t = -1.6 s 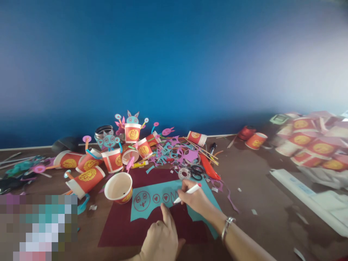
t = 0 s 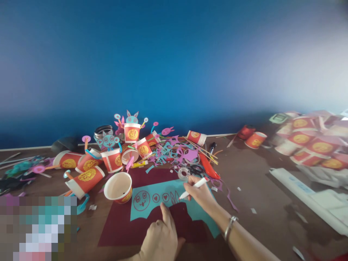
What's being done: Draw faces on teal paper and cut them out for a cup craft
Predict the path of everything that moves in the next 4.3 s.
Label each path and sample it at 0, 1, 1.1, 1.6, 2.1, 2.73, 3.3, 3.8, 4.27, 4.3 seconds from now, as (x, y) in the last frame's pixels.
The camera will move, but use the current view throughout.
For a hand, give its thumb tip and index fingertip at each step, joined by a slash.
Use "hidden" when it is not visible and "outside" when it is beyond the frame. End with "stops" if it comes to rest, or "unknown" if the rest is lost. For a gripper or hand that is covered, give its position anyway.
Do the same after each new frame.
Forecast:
white marker with red end: (194, 188) (191, 188) (191, 188) (192, 188) (192, 189) (188, 192) (187, 193) (188, 192) (192, 188) (192, 188)
right hand: (184, 186)/(190, 191) (183, 186)/(187, 191) (183, 185)/(188, 190) (185, 188)/(188, 190) (183, 188)/(188, 192) (179, 191)/(184, 195) (179, 190)/(184, 194) (181, 189)/(185, 193) (183, 185)/(188, 190) (183, 185)/(188, 190)

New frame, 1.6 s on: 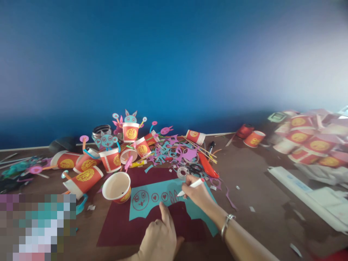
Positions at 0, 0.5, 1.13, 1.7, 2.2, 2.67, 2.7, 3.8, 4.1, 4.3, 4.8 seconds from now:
white marker with red end: (191, 187) (191, 188) (187, 191) (186, 192) (187, 191) (191, 187) stops

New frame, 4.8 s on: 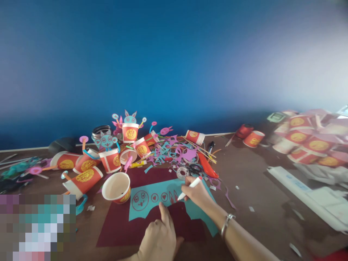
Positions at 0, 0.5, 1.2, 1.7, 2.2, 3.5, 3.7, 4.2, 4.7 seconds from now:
white marker with red end: (190, 188) (195, 181) (208, 169) (197, 170) (194, 173) (157, 167) (160, 168) (160, 168) hidden
teal paper with red drawings: (159, 196) (159, 196) (159, 196) (159, 196) (159, 196) (159, 196) (164, 193) (165, 196) (166, 179)
black-handled scissors: (192, 169) (192, 169) (192, 169) (192, 169) (192, 169) (192, 169) (192, 169) (188, 167) (199, 151)
red marker cap: hidden hidden hidden hidden (176, 169) (146, 167) (146, 167) (146, 167) hidden
left hand: (176, 236)/(168, 210) (172, 235)/(168, 211) (177, 185)/(178, 185) (169, 160)/(171, 160) (177, 170)/(179, 169) (153, 192)/(152, 181) (156, 203)/(152, 187) (156, 190)/(157, 185) (158, 183)/(159, 177)
right hand: (183, 188)/(186, 190) (186, 175)/(192, 184) (205, 164)/(203, 166) (195, 168)/(192, 168) (196, 169)/(196, 177) (161, 168)/(156, 164) (174, 166)/(169, 163) (196, 168)/(187, 165) (196, 158)/(194, 146)

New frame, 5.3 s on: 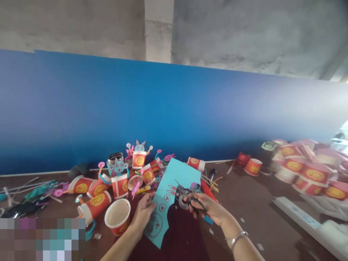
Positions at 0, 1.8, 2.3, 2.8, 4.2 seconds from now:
teal paper with red drawings: (167, 196) (166, 188) (159, 197) (155, 202) (147, 195)
black-handled scissors: (189, 199) (182, 194) (180, 198) (186, 197) (170, 196)
left hand: (160, 202)/(159, 197) (165, 210)/(167, 192) (167, 194)/(167, 190) (165, 195)/(167, 195) (162, 193)/(167, 196)
right hand: (189, 202)/(186, 202) (183, 198)/(180, 199) (178, 202)/(178, 207) (180, 200)/(179, 196) (168, 204)/(165, 206)

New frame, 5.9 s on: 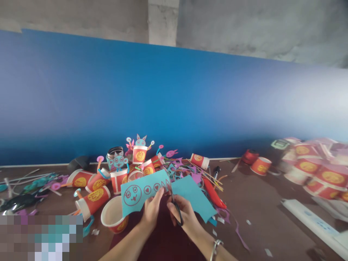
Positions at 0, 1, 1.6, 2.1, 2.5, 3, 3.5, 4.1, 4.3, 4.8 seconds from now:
teal paper with red drawings: (145, 191) (146, 189) (147, 186) (147, 181) (148, 176) (150, 175) (151, 176) (168, 168) (175, 168) (176, 170)
left hand: (162, 187)/(165, 188) (163, 187)/(165, 187) (165, 187)/(166, 192) (162, 187)/(160, 199) (161, 185)/(160, 193) (164, 188)/(161, 187) (167, 189)/(163, 187) (157, 184)/(156, 177) (160, 187)/(159, 175) (161, 187)/(160, 176)
right hand: (168, 204)/(168, 206) (168, 202)/(169, 206) (168, 202)/(169, 206) (167, 203)/(170, 208) (168, 204)/(169, 208) (167, 204)/(169, 208) (169, 202)/(170, 207) (166, 210)/(167, 212) stops

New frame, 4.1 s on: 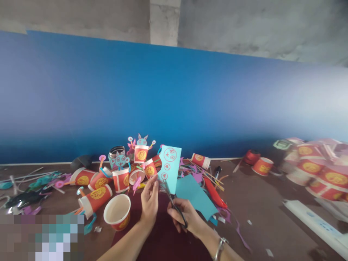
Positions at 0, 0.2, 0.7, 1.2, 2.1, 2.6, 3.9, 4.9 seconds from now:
teal paper with red drawings: (169, 167) (176, 167) (177, 170) (178, 171) (177, 171) (178, 172) (183, 177) (186, 182)
left hand: (158, 183)/(157, 176) (161, 186)/(160, 175) (162, 186)/(161, 175) (162, 186)/(161, 175) (162, 186)/(159, 175) (162, 186)/(159, 174) (165, 188)/(164, 176) (168, 192)/(159, 174)

